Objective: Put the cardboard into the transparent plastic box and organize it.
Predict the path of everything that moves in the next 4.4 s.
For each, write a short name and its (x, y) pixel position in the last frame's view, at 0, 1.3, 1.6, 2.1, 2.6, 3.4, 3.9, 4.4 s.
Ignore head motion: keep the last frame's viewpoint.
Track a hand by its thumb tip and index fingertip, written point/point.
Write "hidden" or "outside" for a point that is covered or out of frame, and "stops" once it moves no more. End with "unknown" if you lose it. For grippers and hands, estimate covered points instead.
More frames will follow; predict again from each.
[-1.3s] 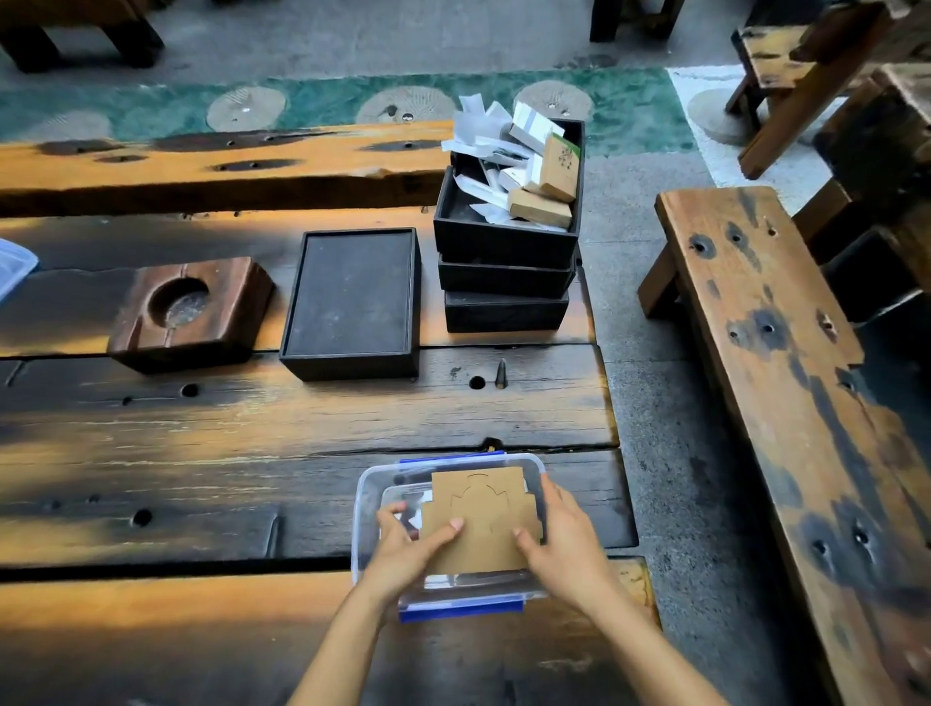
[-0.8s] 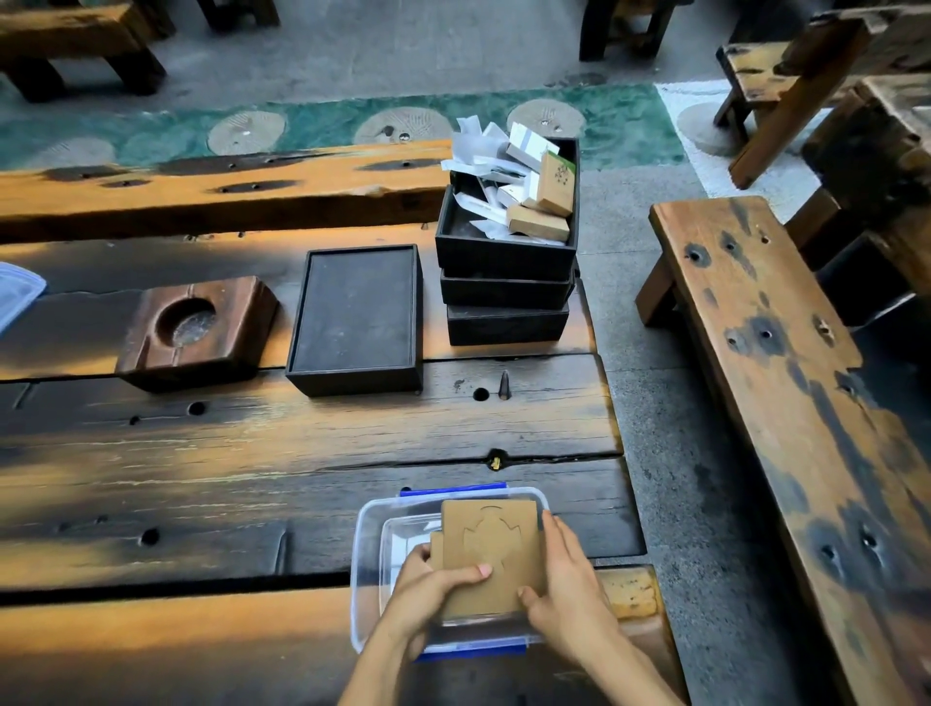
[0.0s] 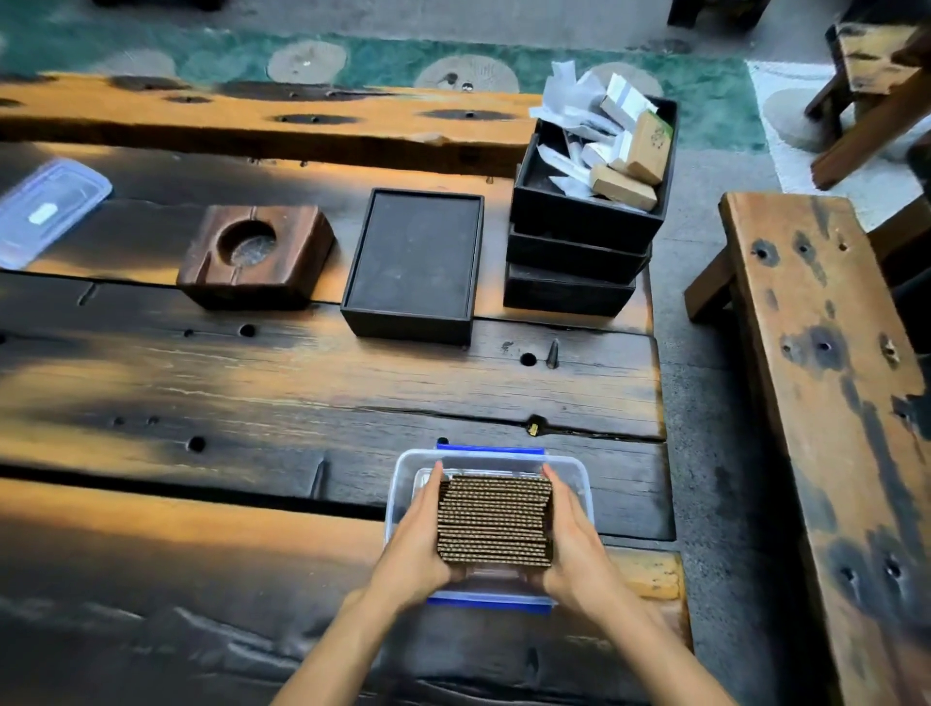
stack of brown cardboard pieces: (495, 520) (488, 544) (485, 523) (488, 559) (518, 533) (519, 511) (520, 496) (525, 499)
left hand: (481, 569)/(442, 461) (463, 549)/(455, 508) (464, 572)/(460, 501) (477, 599)/(449, 537) (522, 562)/(481, 524) (518, 574)/(502, 506) (482, 542)/(508, 470) (512, 545)/(506, 472)
right hand: (519, 549)/(539, 470) (512, 575)/(512, 515) (496, 548)/(512, 507) (514, 599)/(514, 527) (562, 558)/(592, 511) (535, 565)/(544, 497) (578, 550)/(554, 485) (522, 531)/(557, 478)

